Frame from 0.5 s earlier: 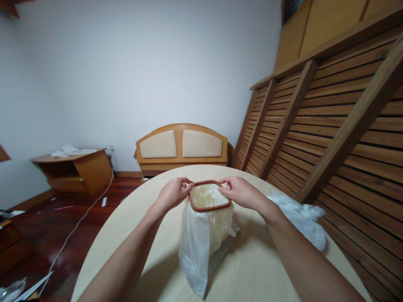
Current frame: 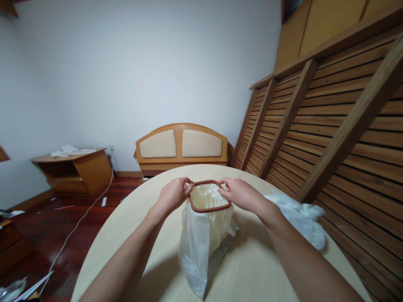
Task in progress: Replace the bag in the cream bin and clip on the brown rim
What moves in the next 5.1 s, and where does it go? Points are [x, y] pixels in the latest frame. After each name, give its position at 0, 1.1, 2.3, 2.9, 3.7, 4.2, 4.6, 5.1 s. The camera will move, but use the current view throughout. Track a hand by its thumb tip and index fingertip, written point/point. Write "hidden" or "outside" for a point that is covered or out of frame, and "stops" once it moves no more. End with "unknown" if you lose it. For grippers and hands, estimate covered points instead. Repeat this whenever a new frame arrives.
cream plastic bin: [210, 221] [209, 222] [209, 219] [210, 216] [201, 203] [206, 201] [211, 203] [215, 206]
brown bin rim: [210, 195] [207, 197] [207, 196] [207, 191] [200, 192] [208, 196] [214, 202] [218, 197]
white plastic bag: [205, 235] [203, 236] [207, 234] [210, 227] [205, 217] [208, 216] [212, 217] [216, 225]
left hand: [193, 185]/[193, 186] [205, 212]/[202, 178] [205, 220]/[210, 191] [208, 216]/[203, 207] [185, 183]/[186, 180] [189, 184]/[192, 182] [195, 188]/[198, 186] [205, 185]/[205, 179]
right hand: [219, 189]/[217, 186] [208, 214]/[206, 178] [215, 213]/[207, 204] [218, 206]/[215, 210] [213, 208]/[209, 211] [220, 181]/[217, 173] [224, 186]/[221, 186] [224, 182]/[224, 188]

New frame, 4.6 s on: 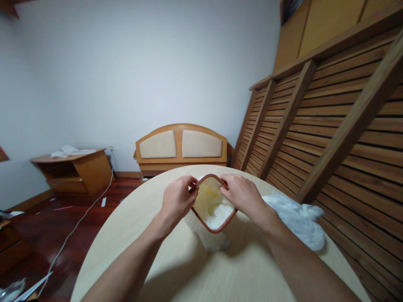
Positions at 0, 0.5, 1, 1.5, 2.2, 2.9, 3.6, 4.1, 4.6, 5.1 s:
cream plastic bin: [210, 204] [214, 206] [221, 215] [214, 212] [212, 207] [233, 172] [247, 185] [250, 187] [253, 184] [253, 184]
brown bin rim: [213, 203] [218, 198] [222, 198] [212, 189] [211, 183] [240, 158] [252, 166] [254, 166] stops
white plastic bag: [211, 218] [215, 226] [217, 231] [215, 224] [214, 215] [231, 177] [245, 187] [248, 188] stops
left hand: [194, 189]/[198, 187] [205, 186]/[204, 180] [216, 218]/[218, 216] [209, 202]/[210, 203] [204, 195]/[206, 186] [197, 208]/[196, 203] [199, 210]/[200, 206] [199, 210]/[200, 207] [202, 214]/[202, 207] [207, 214]/[208, 202]
right hand: [223, 186]/[220, 186] [223, 183]/[223, 189] [224, 189]/[225, 192] [222, 184]/[220, 184] [215, 193]/[210, 193] [245, 168]/[240, 165] [256, 173]/[252, 171] [259, 174]/[253, 171] [233, 179]/[230, 176] [211, 209]/[211, 198]

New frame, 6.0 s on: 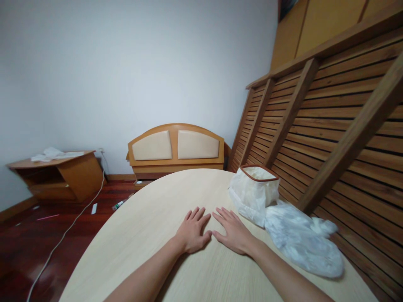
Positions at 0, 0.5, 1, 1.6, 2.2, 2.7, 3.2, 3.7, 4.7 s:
cream plastic bin: [256, 194] [256, 194] [256, 194] [255, 196] [219, 217] [216, 235] [215, 241] [216, 245] [219, 252]
brown bin rim: [259, 174] [259, 174] [259, 174] [259, 175] [217, 200] [215, 219] [216, 230] [218, 234] [234, 261]
white plastic bag: [253, 196] [253, 196] [253, 196] [249, 197] [229, 224] [234, 254] [233, 250] [233, 251] [232, 246]
left hand: [211, 233]/[211, 214] [211, 236]/[211, 216] [212, 240]/[211, 220] [210, 239]/[209, 222] [209, 232]/[189, 197] unknown

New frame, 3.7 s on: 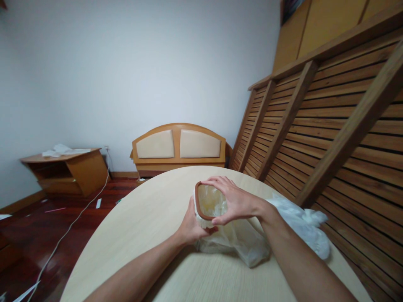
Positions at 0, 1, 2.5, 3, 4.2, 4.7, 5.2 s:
cream plastic bin: [212, 218] [212, 217] [205, 204] [205, 216] stops
brown bin rim: [212, 200] [218, 194] [234, 193] [249, 211] stops
white plastic bag: [229, 235] [228, 232] [210, 212] [208, 212] [205, 190] [209, 195] [209, 194]
left hand: [218, 229]/[202, 192] [219, 227]/[205, 192] [187, 224]/[189, 195] [183, 218]/[186, 211] [177, 179]/[173, 170] [191, 181]/[185, 173] [184, 177]/[181, 181]
right hand: [213, 226]/[201, 183] [218, 218]/[207, 178] [225, 199]/[232, 192] [227, 192]/[231, 202] [239, 188]/[241, 187] [223, 183]/[221, 174] [236, 176]/[231, 169]

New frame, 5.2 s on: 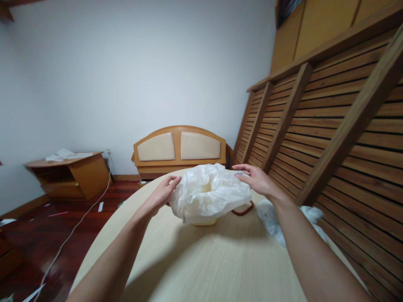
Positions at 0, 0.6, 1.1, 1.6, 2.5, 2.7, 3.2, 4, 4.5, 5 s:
white plastic bag: [210, 194] [211, 179] [215, 177] [217, 180] [244, 217] [224, 222] [218, 213] [208, 197] [227, 180] [187, 190]
left hand: [184, 178]/[182, 182] [172, 176]/[172, 169] [166, 176]/[170, 168] [170, 175]/[172, 172] [205, 265]/[211, 268] [196, 198]/[194, 191] [194, 182]/[184, 164] [202, 199]/[173, 151] [212, 206]/[212, 205] [182, 175]/[193, 179]
right hand: [234, 176]/[230, 170] [246, 161]/[237, 152] [267, 148]/[266, 147] [268, 153]/[263, 150] [291, 156]/[267, 182] [229, 181]/[228, 176] [223, 190]/[210, 178] [210, 179]/[207, 165] unknown

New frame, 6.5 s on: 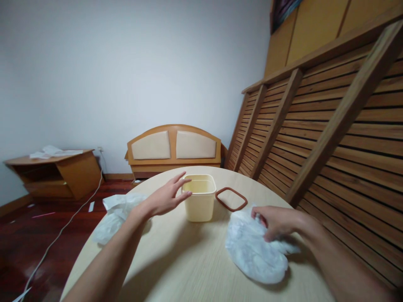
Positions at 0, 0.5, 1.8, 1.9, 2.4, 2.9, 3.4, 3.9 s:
bluish-white plastic bag: [257, 247] [211, 267] [200, 212] [199, 211] [210, 229] [208, 214] [214, 217] [216, 231]
left hand: [192, 193]/[193, 182] [205, 213]/[203, 215] [206, 192]/[203, 181] [206, 194]/[202, 175] [216, 198]/[213, 194] [209, 189]/[206, 188] [221, 204]/[214, 195] [221, 201]/[217, 200]
right hand: [272, 240]/[253, 223] [217, 241]/[208, 227] [211, 187]/[204, 177] [212, 189]/[203, 182] [213, 192]/[212, 197] [212, 181]/[210, 177] [216, 176]/[220, 171] [224, 170]/[228, 149]

